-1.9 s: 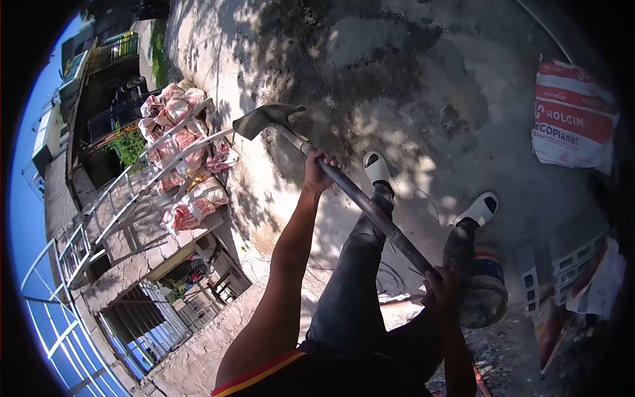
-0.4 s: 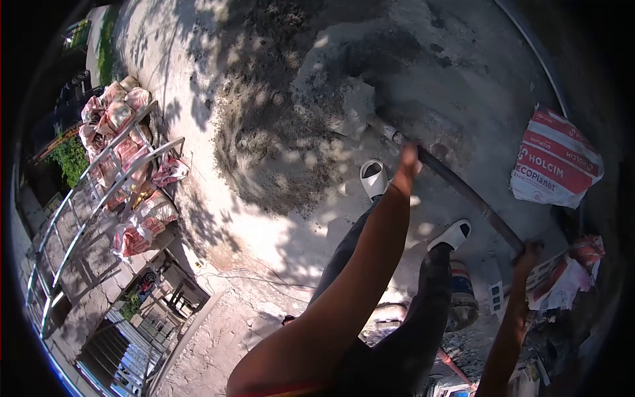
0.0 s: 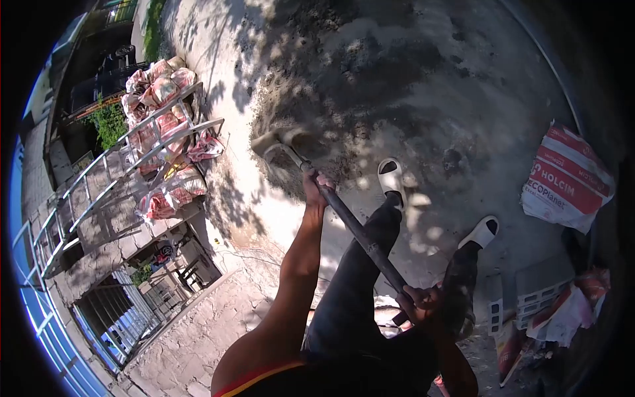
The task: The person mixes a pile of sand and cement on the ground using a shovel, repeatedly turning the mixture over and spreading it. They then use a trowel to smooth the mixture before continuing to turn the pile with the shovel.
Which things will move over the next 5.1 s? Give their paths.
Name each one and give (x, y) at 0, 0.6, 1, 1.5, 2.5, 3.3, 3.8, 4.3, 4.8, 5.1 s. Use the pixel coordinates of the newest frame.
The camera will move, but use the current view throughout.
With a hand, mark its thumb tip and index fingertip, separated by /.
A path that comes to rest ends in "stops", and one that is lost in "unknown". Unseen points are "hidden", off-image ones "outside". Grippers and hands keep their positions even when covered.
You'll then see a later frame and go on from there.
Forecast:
long-handled metal shovel: (335, 203) (495, 259) (498, 253) (411, 176) (445, 218) (473, 242) (383, 196) (375, 227) (533, 241) (541, 243)
left hand: (313, 169)/(316, 175) (497, 239)/(495, 241) (498, 240)/(494, 237) (402, 154)/(401, 153) (431, 189)/(431, 193) (468, 218)/(467, 218) (373, 177)/(374, 178) (342, 183)/(341, 192) (535, 215)/(532, 215) (543, 219)/(540, 217)
right hand: (409, 301)/(406, 294) (523, 350)/(530, 348) (533, 336)/(543, 331) (489, 247)/(489, 252) (494, 292)/(496, 276) (519, 328)/(525, 326) (473, 276)/(472, 279) (460, 310)/(470, 300) (543, 334)/(543, 337) (559, 341)/(554, 344)

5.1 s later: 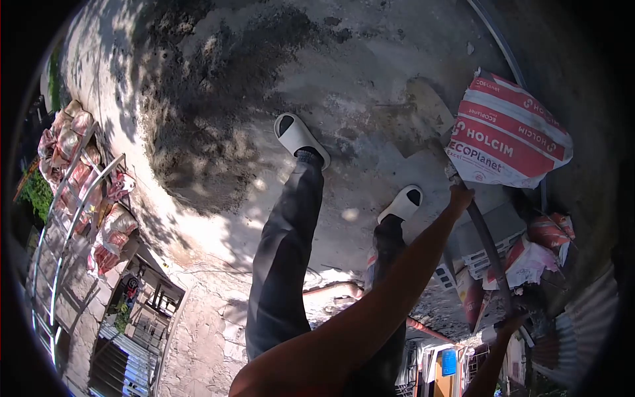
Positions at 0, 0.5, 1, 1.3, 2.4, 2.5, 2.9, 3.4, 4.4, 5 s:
long-handled metal shovel: (474, 213) (428, 190) (301, 179) (352, 175) (286, 111) (244, 150) (257, 195) (485, 199) (227, 197) (389, 133)
left hand: (473, 190)/(469, 187) (423, 167)/(419, 168) (271, 127)/(275, 136) (318, 131)/(321, 141) (256, 98)/(256, 100) (217, 131)/(218, 135) (229, 167)/(232, 176) (482, 174)/(477, 166) (214, 176)/(215, 182) (365, 98)/(367, 105)
right hand: (516, 310)/(510, 312) (487, 312)/(480, 314) (415, 313)/(425, 306) (466, 273)/(471, 266) (463, 135)/(467, 134) (404, 185)/(414, 179) (423, 251)/(430, 238) (531, 287)/(538, 279) (378, 249)/(385, 240) (511, 240)/(507, 237)

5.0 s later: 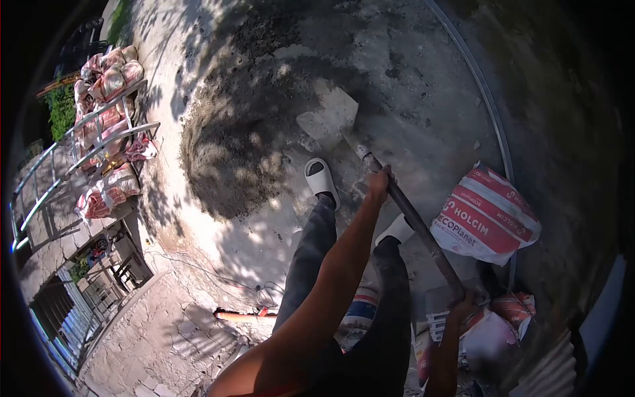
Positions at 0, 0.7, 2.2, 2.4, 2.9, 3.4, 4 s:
long-handled metal shovel: (397, 195) (365, 96) (441, 108) (362, 62) (251, 68) (227, 150) (448, 154)
left hand: (389, 166)/(389, 171) (351, 88)/(352, 87) (422, 86)/(425, 92) (348, 56)/(352, 57) (240, 77)/(240, 79) (210, 137)/(211, 142) (428, 131)/(429, 131)
right hand: (469, 291)/(466, 290) (502, 141)/(511, 140) (557, 207)/(571, 192) (496, 53)/(509, 65) outside (398, 183)/(401, 160) (564, 249)/(569, 241)

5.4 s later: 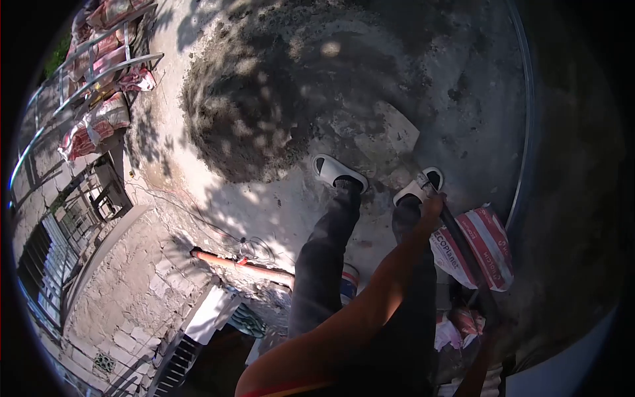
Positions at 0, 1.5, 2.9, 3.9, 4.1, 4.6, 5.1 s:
long-handled metal shovel: (446, 218) (438, 140) (195, 94) outside outside (169, 49) outside
left hand: (442, 193)/(442, 196) (427, 109)/(427, 113) (191, 103)/(192, 103) outside (233, 5)/(237, 6) (175, 80)/(175, 80) outside
right hand: (501, 317)/(507, 315) (519, 269)/(518, 268) outside unknown

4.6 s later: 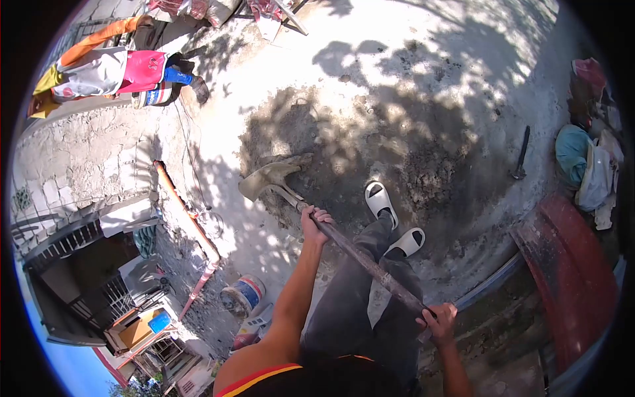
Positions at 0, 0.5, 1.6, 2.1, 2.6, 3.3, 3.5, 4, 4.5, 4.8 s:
long-handled metal shovel: (339, 239) (432, 189) (324, 111) (381, 61) (357, 60) (264, 88) (269, 64) (336, 10) (269, 68) (244, 87)
left hand: (314, 206)/(315, 211) (425, 164)/(423, 168) (302, 126)/(306, 130) (356, 67)/(360, 69) (346, 69)/(349, 70) (259, 120)/(262, 115) (255, 92)/(258, 90) (327, 21)/(330, 21) (265, 84)/(268, 84) (250, 121)/(253, 119)
right hand: (424, 317)/(432, 309) (505, 281)/(505, 283) (443, 83)/(435, 73) (480, 19)/(483, 23) outside outside outside outside outside outside/(251, 4)

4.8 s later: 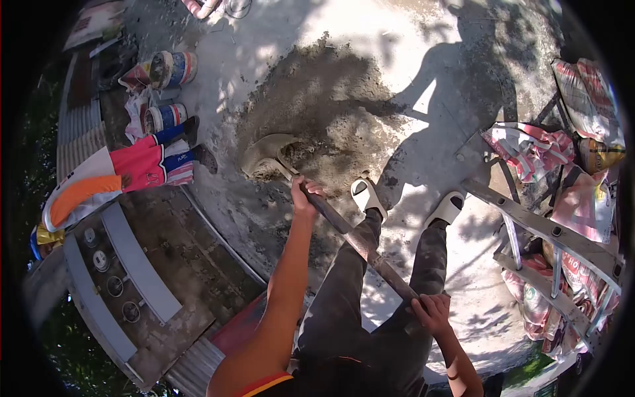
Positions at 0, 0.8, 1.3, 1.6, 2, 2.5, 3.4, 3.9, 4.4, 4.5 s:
long-handled metal shovel: (329, 213) (469, 203) (402, 114) (312, 128) (330, 68) (487, 65) (318, 70) (448, 27) (334, 15) (328, 11)
left hand: (303, 178)/(305, 184) (462, 178)/(461, 182) (373, 99)/(375, 102) (289, 126)/(295, 127) (303, 80)/(307, 83) (460, 54)/(463, 57) (284, 89)/(288, 92) (425, 23)/(428, 27) (318, 44)/(321, 43) (306, 55)/(309, 54)
right hand: (414, 310)/(419, 301) (532, 293)/(530, 298) (544, 133)/(546, 140) (481, 160)/(476, 132) (496, 38)/(489, 32) unknown

